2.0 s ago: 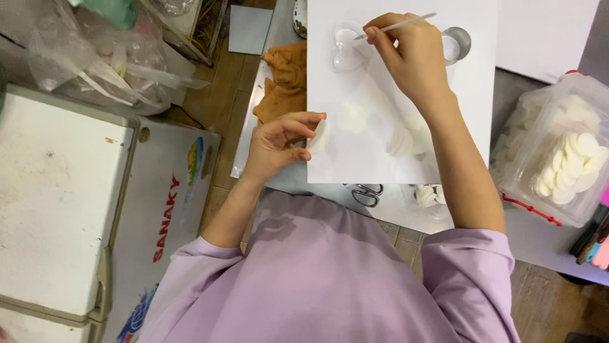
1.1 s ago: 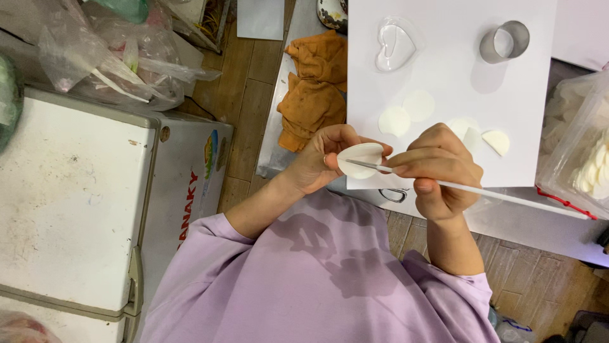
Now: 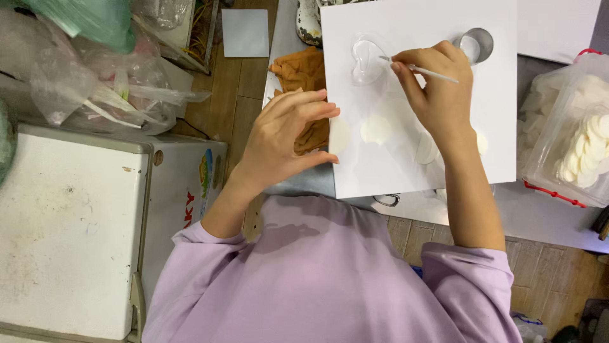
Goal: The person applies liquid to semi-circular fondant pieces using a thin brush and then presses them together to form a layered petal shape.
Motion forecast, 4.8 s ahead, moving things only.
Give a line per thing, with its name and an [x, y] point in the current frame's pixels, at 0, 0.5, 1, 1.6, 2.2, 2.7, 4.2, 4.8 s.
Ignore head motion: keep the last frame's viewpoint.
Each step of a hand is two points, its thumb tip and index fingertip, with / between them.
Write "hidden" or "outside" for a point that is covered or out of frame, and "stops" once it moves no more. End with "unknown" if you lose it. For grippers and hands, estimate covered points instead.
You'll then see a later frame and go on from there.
thin white brush: [419, 70] [416, 158] [408, 161] [403, 165] [388, 138] [405, 151] [426, 163] [428, 147]
layered white fondant petal: [339, 136] [339, 134] hidden hidden [360, 156] [368, 157] [386, 153] [386, 133]
left hand: [338, 157]/[329, 105] [337, 142]/[358, 101] [339, 142]/[359, 101] [341, 142]/[359, 100] [359, 174]/[363, 135] [362, 188]/[365, 131] [365, 110]/[392, 85] [373, 151]/[397, 110]
right hand: [397, 62]/[399, 65] [383, 143]/[381, 138] [370, 148]/[368, 144] [369, 155]/[365, 150] [370, 153]/[366, 135] [377, 160]/[383, 154] [392, 160]/[402, 158] [391, 138]/[400, 135]

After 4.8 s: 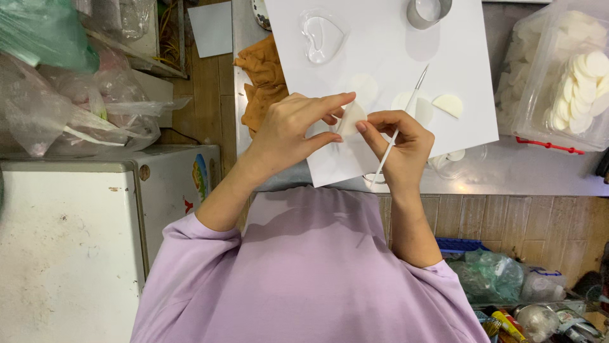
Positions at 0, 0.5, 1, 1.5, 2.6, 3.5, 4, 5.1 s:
thin white brush: [400, 126] [394, 126] [393, 127] [393, 136] [391, 127] [385, 135] stops
layered white fondant petal: [352, 120] [349, 120] [348, 118] [347, 126] [348, 129] [347, 137] stops
left hand: [342, 141]/[353, 95] [343, 143]/[353, 94] [332, 117]/[339, 89] [340, 128]/[339, 103] [344, 136]/[335, 113] [350, 161]/[352, 118] [347, 157]/[339, 130] [335, 141]/[315, 146]
right hand: [361, 123]/[369, 119] [356, 122]/[364, 118] [355, 123]/[361, 119] [353, 135]/[359, 130] [359, 121]/[363, 123] [355, 127]/[356, 130] [354, 128]/[357, 131] [349, 133]/[356, 134]

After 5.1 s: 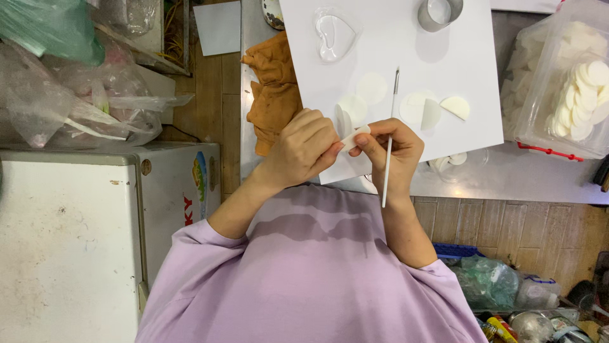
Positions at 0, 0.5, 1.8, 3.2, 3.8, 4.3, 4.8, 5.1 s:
thin white brush: [390, 137] [385, 139] [380, 145] [401, 138] [409, 148] [398, 155] [390, 152] [394, 157]
layered white fondant petal: [354, 138] [352, 137] [342, 154] [361, 127] [365, 141] [360, 166] [357, 147] [354, 158]
left hand: [345, 142]/[325, 146] [349, 148]/[328, 148] [349, 185]/[357, 139] [353, 127]/[347, 123] [343, 144]/[355, 123] [346, 157]/[354, 150] [346, 172]/[348, 170] [345, 177]/[349, 152]
right hand: [358, 134]/[365, 135] [352, 140]/[356, 136] [348, 157]/[360, 149] [368, 137]/[385, 145] [378, 140]/[381, 133] [386, 168]/[375, 161] [361, 151]/[365, 137] [358, 159]/[362, 145]

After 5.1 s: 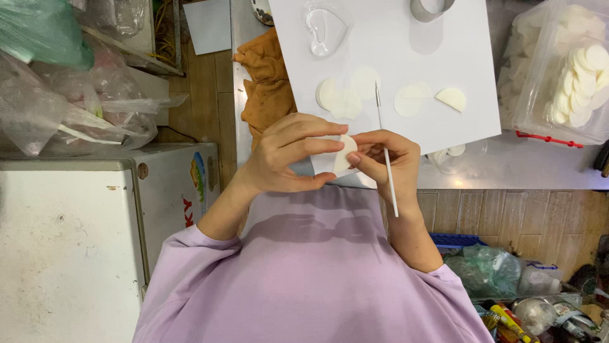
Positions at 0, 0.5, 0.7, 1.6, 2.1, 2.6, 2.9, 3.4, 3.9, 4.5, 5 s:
thin white brush: [386, 151] [407, 154] [406, 161] [386, 131] [369, 13] [404, 142] [398, 145] [419, 142] [378, 41] [381, 106] [382, 98]
layered white fondant petal: [345, 153] [336, 148] [334, 149] [318, 134] [302, 131] [309, 130] [317, 137] [312, 126] [302, 106] [307, 109] [307, 108]
left hand: [337, 173]/[338, 147] [324, 166]/[326, 131] [319, 161]/[327, 134] [300, 138]/[314, 127] [283, 133]/[297, 126] [275, 126]/[305, 126] [283, 131]/[313, 131] [294, 126]/[308, 114] [305, 123]/[296, 88] [304, 124]/[299, 94] [305, 121]/[299, 93]
right hand: [350, 153]/[354, 140] [339, 170]/[361, 159] [334, 164]/[353, 160] [380, 157]/[370, 99] [331, 16]/[353, 22] [366, 156]/[372, 136] [357, 157]/[365, 140] [363, 134]/[377, 124] [348, 33]/[359, 39] [342, 101]/[345, 100] [343, 94]/[345, 93]

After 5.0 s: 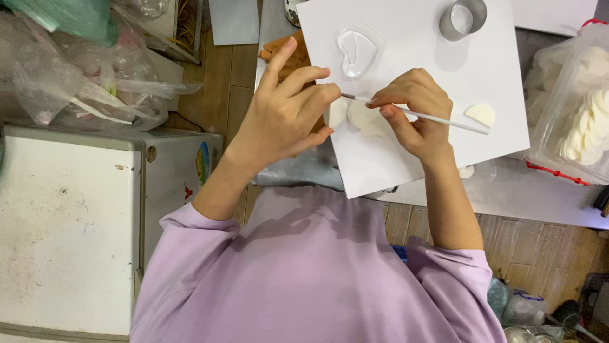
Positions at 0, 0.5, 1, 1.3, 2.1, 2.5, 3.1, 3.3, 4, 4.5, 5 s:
thin white brush: [414, 113] [431, 111] [410, 163] [455, 175] [438, 172] [434, 172] [438, 174] [437, 175] [430, 167] [441, 168] [436, 164]
layered white fondant petal: [337, 112] [356, 128] [379, 154] [432, 156] [411, 154] [407, 155] [411, 158] [409, 158] [400, 150] [409, 144] [400, 142]
thin white fondant piece: hidden hidden hidden hidden [378, 148] [376, 149] [386, 129] [386, 123] [397, 132] [395, 138] [392, 138]
left hand: [331, 125]/[333, 96] [350, 147]/[348, 111] [368, 176]/[375, 127] [369, 142]/[384, 109] [374, 162]/[394, 136] [372, 158]/[378, 141] [383, 128]/[392, 111] [384, 118]/[392, 106] [385, 132]/[392, 113] [389, 141]/[385, 142] [384, 140]/[383, 141]
right hand: [376, 103]/[377, 103] [422, 113]/[403, 104] [388, 158]/[388, 155] [438, 162]/[439, 163] [417, 159]/[421, 159] [412, 161]/[417, 159] [416, 164]/[422, 164] [414, 164]/[421, 164] [405, 157]/[411, 156] [408, 153]/[417, 151] [402, 150]/[411, 148]

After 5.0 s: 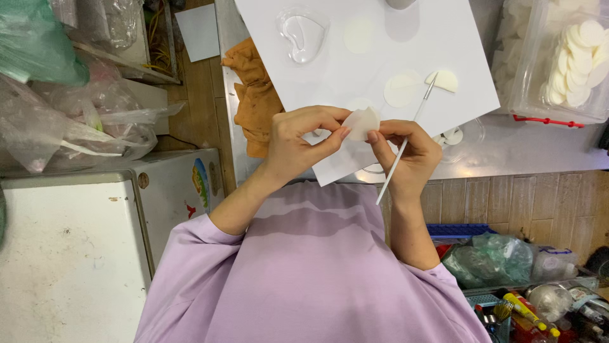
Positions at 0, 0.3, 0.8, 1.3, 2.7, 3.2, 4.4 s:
thin white brush: [407, 139] [406, 139] [406, 141] [402, 141] [388, 146] [386, 149] [449, 136]
layered white fondant petal: [364, 125] [363, 125] [363, 126] [362, 121] [346, 137] [350, 156] [392, 126]
left hand: [345, 126]/[344, 128] [346, 128]/[344, 127] [344, 130]/[341, 132] [351, 135]/[344, 134] [343, 133]/[330, 112] [355, 164]/[337, 163] [362, 131]/[363, 97]
right hand: [370, 132]/[379, 128] [369, 132]/[377, 129] [368, 133]/[377, 129] [362, 133]/[372, 131] [353, 143]/[359, 140] [354, 147]/[359, 147] [412, 127]/[425, 116]

